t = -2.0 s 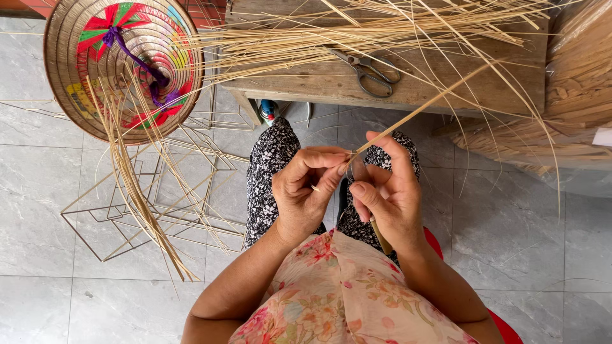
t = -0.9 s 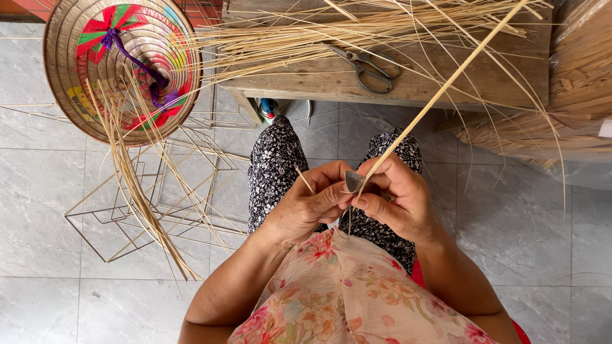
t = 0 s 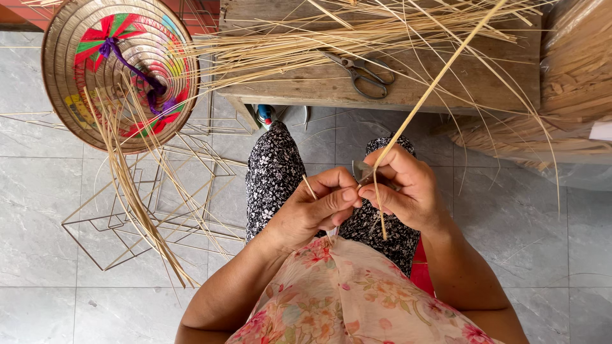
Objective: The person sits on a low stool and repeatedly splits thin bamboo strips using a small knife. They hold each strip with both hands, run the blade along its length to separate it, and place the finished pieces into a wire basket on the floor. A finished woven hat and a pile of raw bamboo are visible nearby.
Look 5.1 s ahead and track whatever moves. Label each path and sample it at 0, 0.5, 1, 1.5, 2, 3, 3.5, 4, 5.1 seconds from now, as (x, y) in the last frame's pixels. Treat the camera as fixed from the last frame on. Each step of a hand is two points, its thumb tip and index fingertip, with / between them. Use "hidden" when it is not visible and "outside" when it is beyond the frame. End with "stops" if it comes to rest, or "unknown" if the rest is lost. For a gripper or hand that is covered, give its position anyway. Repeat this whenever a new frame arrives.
small knife with wooden handle: (369, 175) (416, 162) (367, 187) (382, 186) (366, 185) (491, 132) (496, 120) (505, 111) (396, 177)
long thin bamboo strip: (427, 94) (438, 102) (429, 91) (405, 97) (419, 89) (441, 118) (457, 123) (489, 98) (339, 117)
thin bamboo strip: (310, 188) (304, 211) (312, 192) (308, 204) (311, 196) (300, 221) (313, 209) (303, 168) (309, 71)
left hand: (349, 190)/(354, 204) (346, 210)/(349, 221) (348, 186)/(353, 200) (344, 200)/(346, 214) (346, 187)/(353, 198) (330, 219)/(330, 226) (338, 214)/(340, 217) (323, 168)/(329, 161) (340, 73)/(335, 42)
right hand: (367, 187)/(367, 165) (410, 147)/(403, 138) (360, 197)/(357, 175) (365, 182)/(359, 177) (360, 195)/(353, 174) (535, 64)/(522, 56) (486, 88)/(494, 77) (481, 94)/(476, 93) (387, 138)/(376, 130)

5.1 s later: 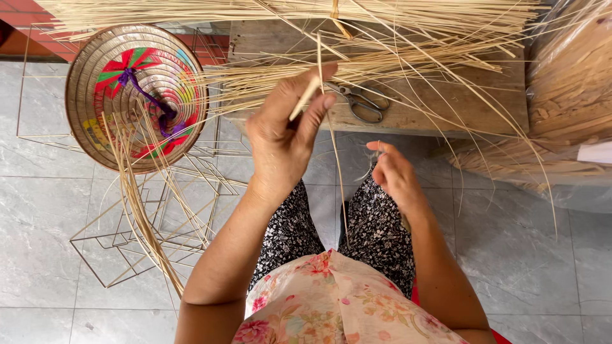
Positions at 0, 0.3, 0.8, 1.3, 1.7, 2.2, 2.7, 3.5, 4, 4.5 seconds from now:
small knife with wooden handle: (390, 194) (389, 171) (366, 166) (378, 193) (372, 202) (363, 202) (367, 206) (371, 217) (371, 220) (375, 221)
long thin bamboo strip: (333, 139) (342, 153) (362, 132) (357, 143) (350, 153) (321, 145) (332, 158) (339, 172) stops
thin bamboo strip: (305, 98) (335, 136) (333, 149) (331, 163) (327, 167) (280, 172) (296, 162) (311, 182) (311, 184) (310, 191)
left hand: (332, 100)/(328, 73) (350, 135)/(352, 114) (357, 150)/(360, 122) (349, 157)/(352, 138) (347, 162)/(348, 143) (324, 154)/(316, 144) (335, 173)/(334, 153) (339, 183)/(341, 166) (335, 184)/(337, 166) (334, 183)/(337, 168)
right hand: (381, 157)/(370, 150) (362, 161)/(372, 130) (368, 162)/(351, 135) (387, 172)/(372, 135) (379, 180)/(361, 149) (379, 182)/(348, 142) (376, 175)/(345, 147) (372, 188)/(349, 164) (371, 193)/(349, 169) (373, 191)/(349, 172)

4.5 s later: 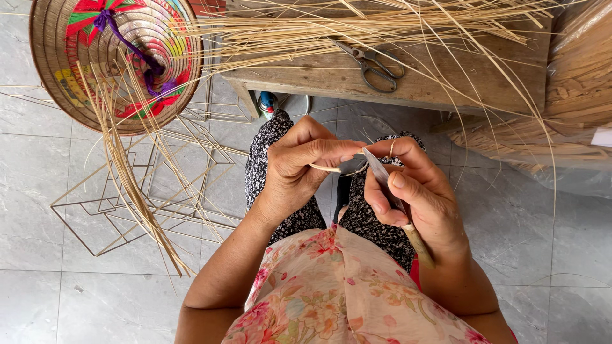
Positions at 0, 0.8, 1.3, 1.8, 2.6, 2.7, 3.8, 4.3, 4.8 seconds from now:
small knife with wooden handle: (395, 204) (394, 203) (396, 201) (392, 196) (398, 193) (398, 194) (410, 177) (389, 220) (398, 217)
long thin bamboo strip: (360, 151) (362, 153) (366, 151) (368, 152) (360, 147) (361, 148) (367, 128) (324, 124) (342, 132)
thin bamboo strip: (324, 168) (342, 173) (348, 173) (350, 179) (330, 163) (328, 165) (329, 141) (287, 85) (252, 75)
left hand: (351, 161)/(357, 144) (355, 156)/(360, 143) (356, 155)/(360, 143) (356, 151)/(359, 144) (356, 154)/(352, 147) (358, 152)/(351, 147) (354, 155)/(357, 136) (324, 101)/(330, 94) (285, 78)/(288, 70)
right hand: (397, 172)/(369, 150) (393, 163)/(372, 151) (395, 160)/(374, 149) (390, 148)/(370, 149) (397, 145)/(372, 150) (397, 149)/(366, 144) (417, 131)/(392, 126) (349, 169)/(343, 153) (359, 167)/(356, 172)

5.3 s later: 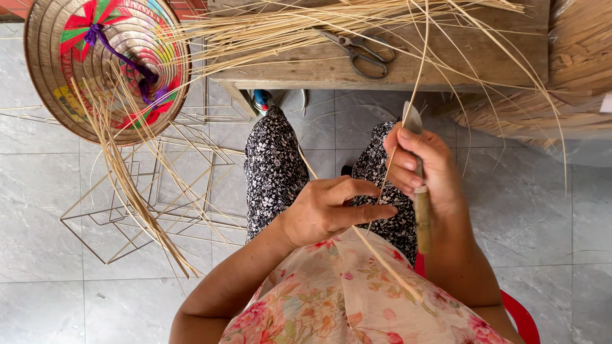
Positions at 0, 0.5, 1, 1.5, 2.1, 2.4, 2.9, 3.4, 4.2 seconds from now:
small knife with wooden handle: (419, 178) (381, 210) (363, 199) (355, 202) (356, 202) (357, 202) (359, 203) stops
long thin bamboo strip: (405, 117) (284, 173) (310, 151) (315, 153) (317, 153) (318, 153) (321, 153) stops
thin bamboo strip: (359, 232) (166, 265) (285, 179) (292, 178) (293, 178) (299, 179) (303, 187) (302, 186) (306, 190)
left hand: (370, 216)/(397, 212) (226, 203)/(213, 186) (316, 156)/(314, 139) (315, 157)/(319, 140) (317, 160)/(320, 143) (314, 157)/(321, 140) (324, 157)/(323, 138) (320, 159)/(324, 141) (322, 163)/(327, 147)
right hand: (406, 130)/(395, 145) (365, 190)/(333, 183) (356, 169)/(330, 129) (349, 175)/(325, 145) (350, 174)/(326, 149) (349, 174)/(327, 148) (350, 177)/(331, 148) (354, 177)/(333, 150) (355, 178)/(338, 160)

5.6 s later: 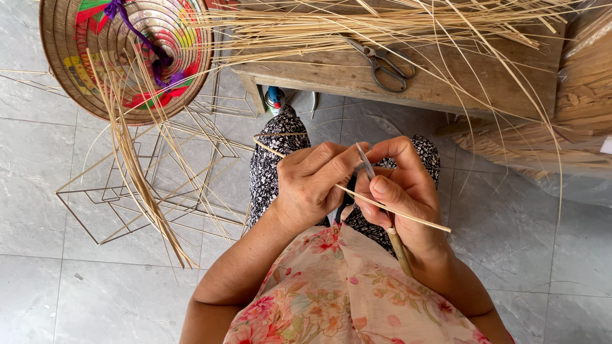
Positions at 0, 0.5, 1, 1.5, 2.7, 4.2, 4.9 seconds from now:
small knife with wooden handle: (385, 208) (392, 205) (390, 205) (392, 222) (426, 215) (525, 157) (509, 155)
long thin bamboo strip: (358, 161) (366, 154) (357, 154) (343, 145) (325, 131) (473, 145) (443, 147)
thin bamboo strip: (344, 189) (344, 181) (332, 187) (333, 164) (171, 122) (375, 194) (375, 173)
left hand: (360, 163)/(364, 147) (362, 157)/(363, 145) (356, 157)/(348, 155) (360, 153)/(356, 131) (230, 79)/(232, 77) (381, 201)/(393, 201) (378, 190)/(389, 199)
right hand: (382, 177)/(369, 161) (388, 164)/(371, 151) (373, 173)/(365, 154) (360, 167)/(355, 153) (401, 166)/(402, 160) (534, 130)/(575, 100) (573, 89)/(545, 102)

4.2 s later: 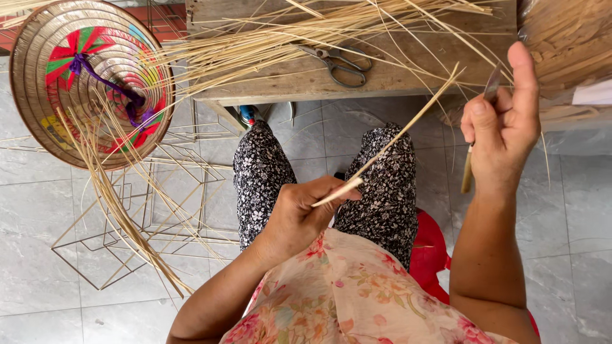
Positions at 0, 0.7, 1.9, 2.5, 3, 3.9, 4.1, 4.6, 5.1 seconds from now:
small knife with wooden handle: (478, 129) (460, 130) hidden (282, 213) (282, 207) (283, 191) (284, 191) (279, 192) (285, 192)
long thin bamboo strip: (402, 132) (374, 140) (150, 173) (139, 177) stops
thin bamboo strip: (337, 194) (333, 173) (154, 221) (181, 178) (227, 177) (256, 179) stops
left hand: (343, 200)/(356, 197) (338, 190)/(353, 195) (162, 238)/(181, 215) (172, 174)/(176, 157) (216, 148)/(201, 131) (252, 159)/(240, 134) (253, 159)/(239, 134) (259, 156)/(241, 134) (257, 153)/(246, 137)
right hand: (480, 101)/(512, 64) (503, 55)/(481, 72) (207, 200)/(213, 200) (243, 211)/(245, 215) (288, 163)/(273, 161) (269, 160)/(255, 140) (268, 160)/(255, 139) (259, 157)/(253, 140) (266, 154)/(255, 140)

